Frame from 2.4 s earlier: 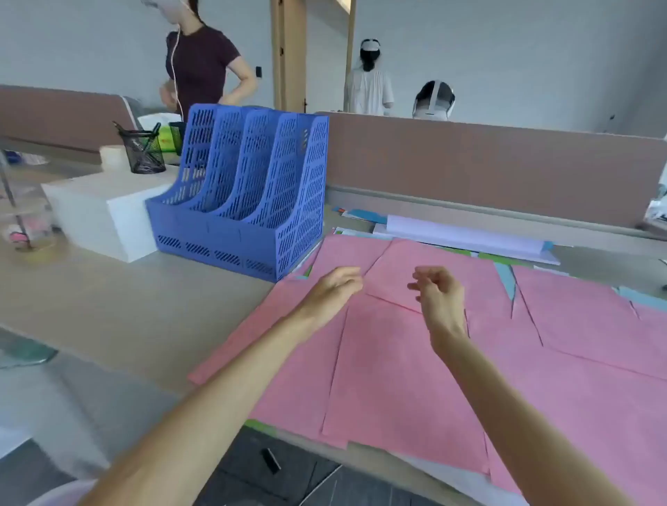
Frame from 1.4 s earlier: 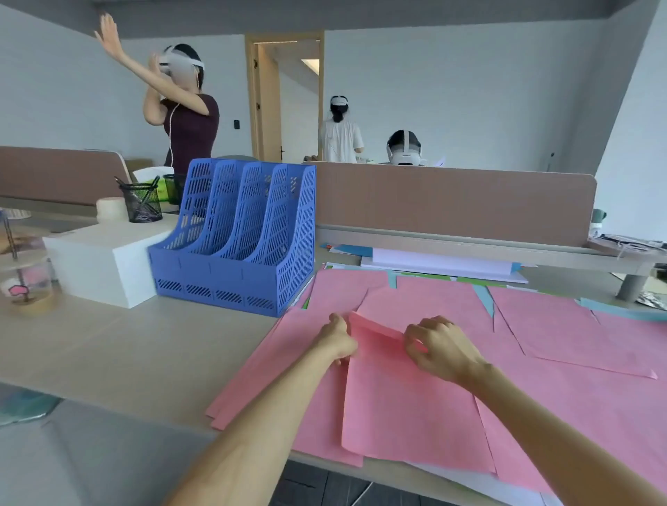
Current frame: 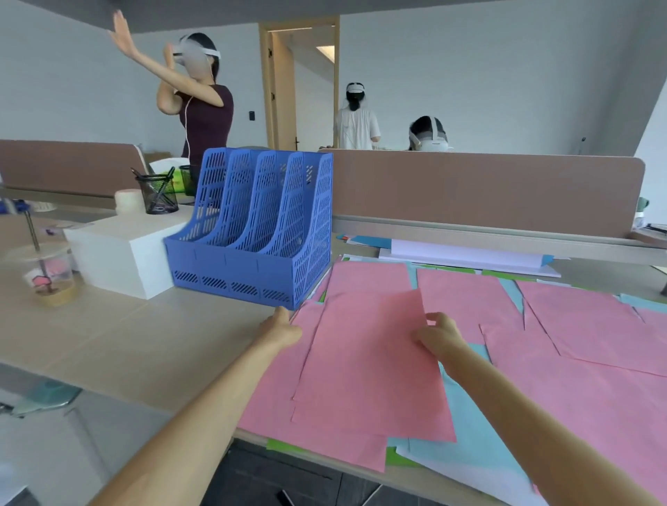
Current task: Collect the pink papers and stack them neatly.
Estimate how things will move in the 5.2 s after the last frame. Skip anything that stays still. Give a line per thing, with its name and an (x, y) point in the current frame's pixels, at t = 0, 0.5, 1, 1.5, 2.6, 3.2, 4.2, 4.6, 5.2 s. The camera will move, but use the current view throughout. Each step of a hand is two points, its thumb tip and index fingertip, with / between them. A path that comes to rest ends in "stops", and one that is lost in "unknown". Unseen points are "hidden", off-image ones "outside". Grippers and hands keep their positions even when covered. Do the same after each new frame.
stack of pink paper sheets: (370, 365) (331, 383) (367, 327) (376, 296) (369, 289) (369, 289) (369, 289) (369, 289) (371, 297)
small bunch of pink paper sheets: (573, 407) (573, 407) (573, 407) (573, 407) (552, 424) (478, 338) (483, 323) (413, 291) hidden
left hand: (289, 330)/(285, 316) (299, 332)/(290, 308) (336, 300)/(334, 294) (337, 294)/(340, 285) (471, 317)/(456, 304) (430, 280)/(428, 275) (438, 284)/(428, 266) (378, 261)/(369, 236) (344, 288)/(337, 277)
right hand: (416, 337)/(423, 320) (377, 346)/(381, 340) (409, 305)/(407, 304) (415, 300)/(413, 287) (504, 327)/(489, 317) (524, 319)/(545, 300) (511, 304)/(520, 293) (454, 290)/(465, 281) (398, 286)/(407, 284)

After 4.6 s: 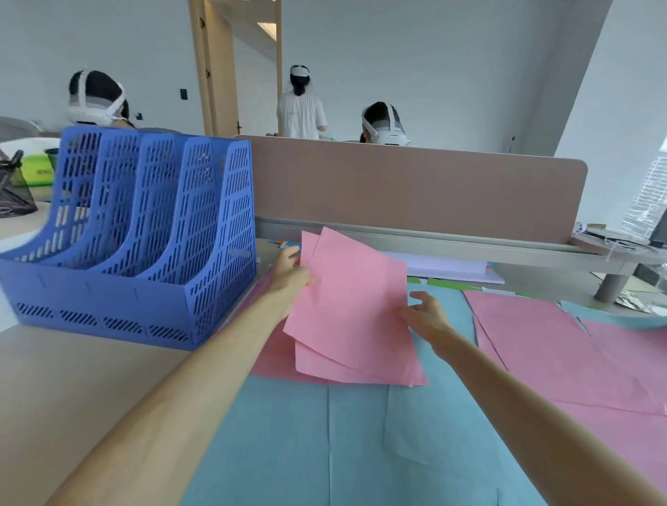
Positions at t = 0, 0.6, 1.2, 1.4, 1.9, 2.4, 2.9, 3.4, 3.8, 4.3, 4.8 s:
stack of pink paper sheets: (273, 349) (299, 327) (334, 309) (346, 276) (346, 272) (352, 265) (343, 289) (326, 290) (164, 300) outside outside
left hand: (307, 280)/(297, 247) (265, 314)/(259, 299) (290, 295)/(272, 287) (291, 260)/(292, 256) (282, 232)/(279, 235) (298, 234)/(298, 231) (278, 208)/(285, 212) (274, 292)/(277, 276) (89, 310)/(99, 306) outside outside
right hand: (397, 310)/(410, 298) (333, 307)/(344, 304) (370, 297)/(371, 278) (382, 280)/(387, 260) (391, 254)/(406, 244) (411, 259)/(414, 272) (400, 247)/(398, 240) (369, 314)/(362, 315) (248, 296)/(248, 303) outside outside

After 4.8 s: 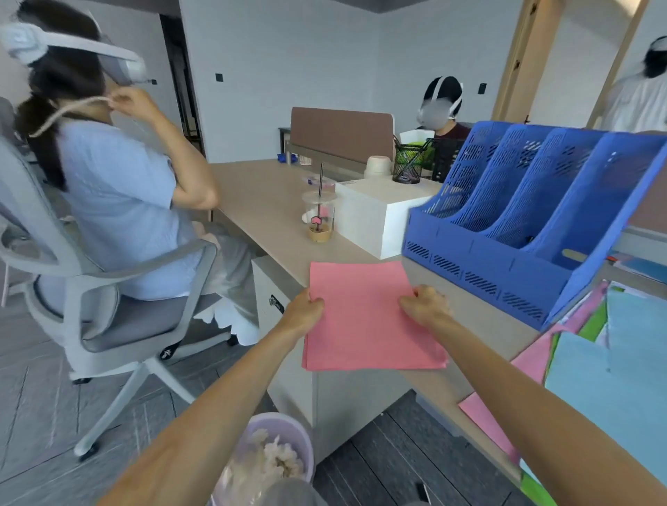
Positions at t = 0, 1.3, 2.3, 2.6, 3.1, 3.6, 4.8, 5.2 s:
stack of pink paper sheets: (365, 316) outside stops
left hand: (317, 300)/(326, 293) outside outside outside outside outside outside outside
right hand: (404, 299)/(408, 303) outside unknown

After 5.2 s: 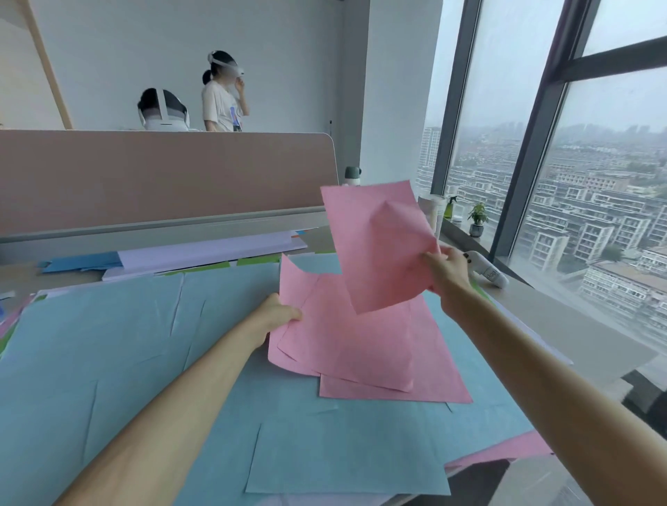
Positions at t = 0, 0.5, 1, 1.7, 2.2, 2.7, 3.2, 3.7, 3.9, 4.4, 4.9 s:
stack of pink paper sheets: (360, 339) (355, 330) (357, 332) (316, 232) (300, 257) (173, 273) hidden hidden hidden outside hidden
single pink paper sheet: (380, 245) (349, 314) hidden hidden hidden hidden hidden hidden hidden hidden hidden
left hand: (300, 317)/(294, 309) (297, 301)/(278, 295) (322, 301)/(306, 289) (260, 208)/(255, 191) (232, 201)/(237, 206) (85, 270)/(88, 274) unknown
right hand: (418, 264)/(421, 254) (388, 312)/(416, 312) (384, 296)/(397, 297) (343, 216)/(350, 211) (336, 219)/(337, 217) (229, 262)/(221, 264) outside outside outside outside outside

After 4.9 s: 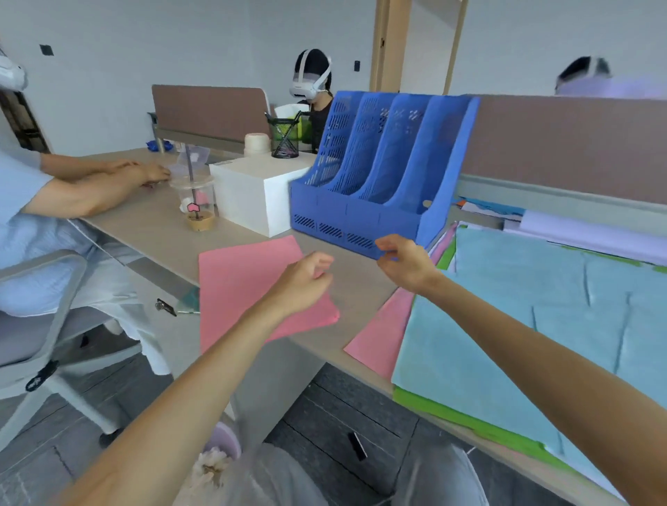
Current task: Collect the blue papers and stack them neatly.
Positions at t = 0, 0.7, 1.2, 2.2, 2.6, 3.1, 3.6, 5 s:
stack of light blue paper sheets: (469, 360) (469, 360) (473, 348) (484, 323) (461, 325) (474, 272) (533, 279) (493, 270)
left hand: (327, 273)/(332, 258) (438, 296)/(417, 265) (438, 300)/(416, 275) (423, 270)/(429, 271) (431, 273)/(428, 278) (455, 248)/(449, 222) (482, 265)/(461, 247) (449, 254)/(446, 236)
right hand: (380, 260)/(377, 244) (516, 310)/(532, 294) (528, 301)/(530, 324) (553, 310)/(572, 302) (535, 315)/(544, 294) (519, 267)/(520, 276) (579, 278)/(594, 267) (561, 276)/(560, 265)

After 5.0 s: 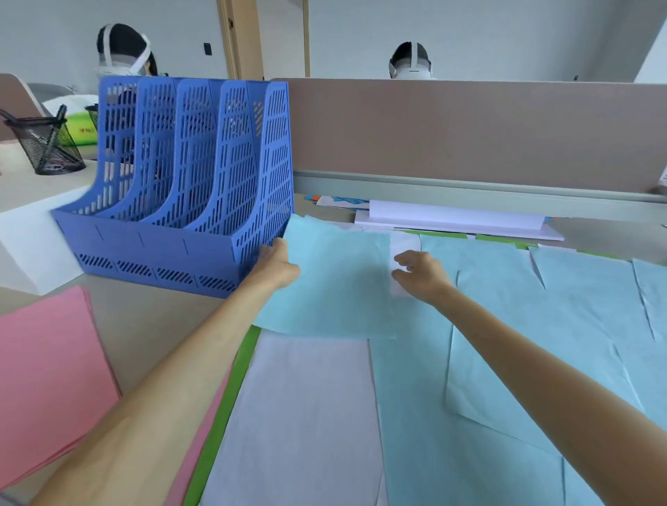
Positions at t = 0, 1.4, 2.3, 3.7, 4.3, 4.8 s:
stack of light blue paper sheets: (464, 423) (485, 385) (476, 352) (498, 303) (505, 293) (492, 298)
left hand: (285, 270)/(283, 247) (431, 360)/(401, 337) (435, 310)/(435, 294) (455, 281)/(436, 260) (452, 278)/(428, 266) (454, 268)/(429, 261)
right hand: (398, 271)/(397, 257) (529, 383)/(532, 351) (611, 379)/(589, 381) (554, 295)/(554, 266) (567, 280)/(556, 236) (540, 293)/(541, 271)

